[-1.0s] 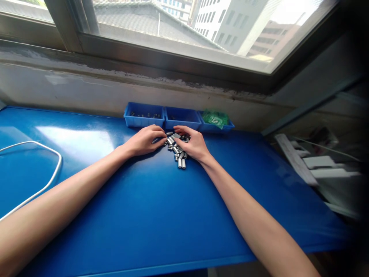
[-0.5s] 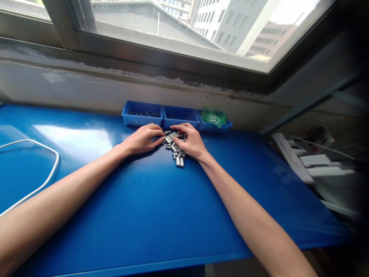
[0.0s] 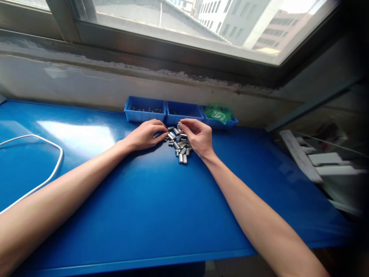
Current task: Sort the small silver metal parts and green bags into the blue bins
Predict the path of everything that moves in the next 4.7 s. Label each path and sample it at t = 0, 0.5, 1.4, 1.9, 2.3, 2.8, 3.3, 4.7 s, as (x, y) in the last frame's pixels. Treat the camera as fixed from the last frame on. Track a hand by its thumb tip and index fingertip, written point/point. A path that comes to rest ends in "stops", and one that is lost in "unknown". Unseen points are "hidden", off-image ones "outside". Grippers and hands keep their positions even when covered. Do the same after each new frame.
silver metal sleeve: (179, 127) (187, 118) (188, 111) hidden hidden hidden hidden hidden
tiny silver metal part: hidden hidden hidden hidden (161, 134) (162, 134) (155, 112) hidden
left hand: (168, 135)/(169, 135) (168, 133)/(173, 130) (165, 141)/(170, 136) (162, 138)/(169, 135) (162, 130)/(165, 127) (163, 134)/(163, 134) (159, 116)/(157, 114) (164, 138)/(166, 138)
right hand: (179, 124)/(179, 122) (190, 110)/(189, 116) (187, 116)/(187, 105) (187, 122)/(183, 121) (185, 126)/(181, 126) stops

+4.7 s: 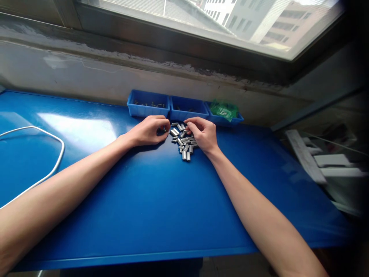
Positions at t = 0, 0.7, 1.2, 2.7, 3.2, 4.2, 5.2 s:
tiny silver metal part: (167, 131) (162, 109) (160, 105) hidden hidden hidden hidden
silver metal sleeve: hidden hidden hidden (189, 115) (195, 107) hidden hidden
silver metal sleeve: hidden hidden hidden (179, 126) (179, 126) (177, 129) (186, 109)
left hand: (167, 134)/(169, 134) (162, 112)/(165, 110) (161, 108)/(161, 105) (169, 129)/(174, 124) (174, 133)/(176, 130) (169, 128)/(171, 129) (169, 131)/(173, 130)
right hand: (188, 123)/(184, 123) (187, 124)/(183, 124) (183, 126)/(180, 126) (187, 113)/(192, 116) (193, 110)/(196, 105) (176, 130)/(175, 128) (186, 115)/(189, 110)

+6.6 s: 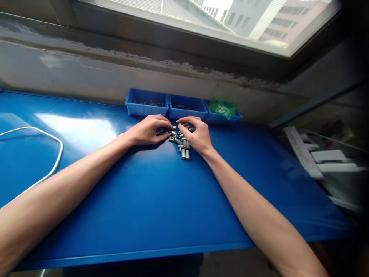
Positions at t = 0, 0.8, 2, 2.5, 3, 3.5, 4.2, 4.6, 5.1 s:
silver metal sleeve: (174, 128) (179, 120) hidden hidden hidden hidden hidden hidden hidden
silver metal sleeve: (172, 134) (172, 134) (169, 118) (172, 125) (191, 107) hidden hidden hidden hidden
tiny silver metal part: hidden (171, 140) (171, 140) (171, 140) (171, 140) (173, 137) (168, 122) (164, 108) (164, 107)
left hand: (170, 135)/(174, 130) (165, 130)/(168, 130) (172, 122)/(165, 117) (175, 129)/(169, 124) (175, 146)/(175, 135) (172, 139)/(173, 138) (172, 125)/(168, 120) (166, 110)/(163, 109) (168, 108)/(167, 104)
right hand: (180, 126)/(176, 122) (180, 120)/(180, 118) (185, 120)/(184, 116) (174, 127)/(173, 123) (191, 109)/(193, 108) (191, 109)/(193, 108) (178, 123)/(177, 123) (178, 123)/(177, 123) (181, 122)/(178, 123)

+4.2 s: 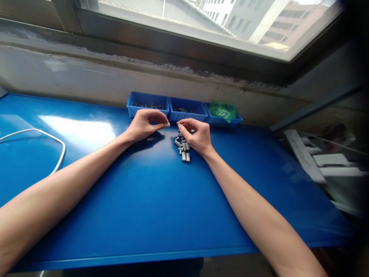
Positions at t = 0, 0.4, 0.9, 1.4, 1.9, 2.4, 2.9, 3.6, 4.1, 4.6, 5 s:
tiny silver metal part: (168, 125) (164, 111) (165, 110) hidden hidden hidden hidden hidden hidden hidden hidden
tiny silver metal part: (175, 138) (175, 138) (175, 138) (176, 138) (174, 134) (167, 115) (154, 101) hidden hidden hidden hidden
silver metal sleeve: hidden hidden hidden hidden hidden hidden hidden (178, 133) (173, 132) (173, 131) (180, 121)
left hand: (172, 127)/(168, 123) (167, 113)/(164, 112) (168, 112)/(167, 107) (175, 140)/(179, 139) (173, 136)/(174, 134) (172, 117)/(165, 114) (155, 93)/(150, 94) (172, 124)/(169, 127) (171, 122)/(169, 125) (171, 121)/(169, 125) (173, 129)/(174, 129)
right hand: (178, 126)/(177, 125) (178, 126)/(177, 126) (181, 125)/(178, 125) (185, 121)/(182, 123) (183, 123)/(181, 124) (183, 124)/(180, 125) (182, 124)/(180, 125) (178, 134)/(177, 132) (176, 129)/(173, 131) (174, 131)/(172, 126) (181, 121)/(185, 120)

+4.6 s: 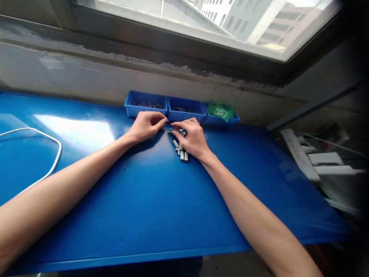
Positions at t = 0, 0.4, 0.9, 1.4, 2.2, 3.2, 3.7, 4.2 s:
silver metal sleeve: (171, 130) (178, 121) hidden hidden hidden hidden hidden hidden
silver metal sleeve: (175, 144) (175, 144) (176, 145) (170, 120) (196, 110) hidden hidden hidden
silver metal sleeve: hidden hidden hidden hidden (182, 134) (171, 120) (189, 109) hidden
left hand: (169, 120)/(167, 124) (171, 129)/(172, 128) (175, 147)/(179, 143) (173, 125)/(166, 120) (175, 140)/(185, 136) (174, 123)/(166, 120) (174, 129)/(176, 126) (172, 132)/(176, 127)
right hand: (173, 131)/(170, 126) (179, 120)/(183, 119) (189, 118)/(188, 115) (184, 124)/(182, 120) (196, 109)/(197, 108) (175, 126)/(176, 117) (188, 108)/(191, 108) (192, 112)/(190, 114)

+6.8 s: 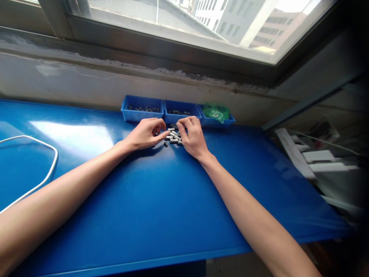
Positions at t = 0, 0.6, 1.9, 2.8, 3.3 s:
silver metal sleeve: hidden hidden (170, 123) (184, 113) hidden
left hand: (170, 134)/(165, 132) (173, 143)/(166, 137) (172, 125)/(164, 124) (164, 146)/(158, 137) (163, 136)/(163, 135)
right hand: (177, 124)/(176, 126) (180, 125)/(182, 132) (175, 129)/(173, 122) (186, 112)/(186, 110) (184, 121)/(183, 120)

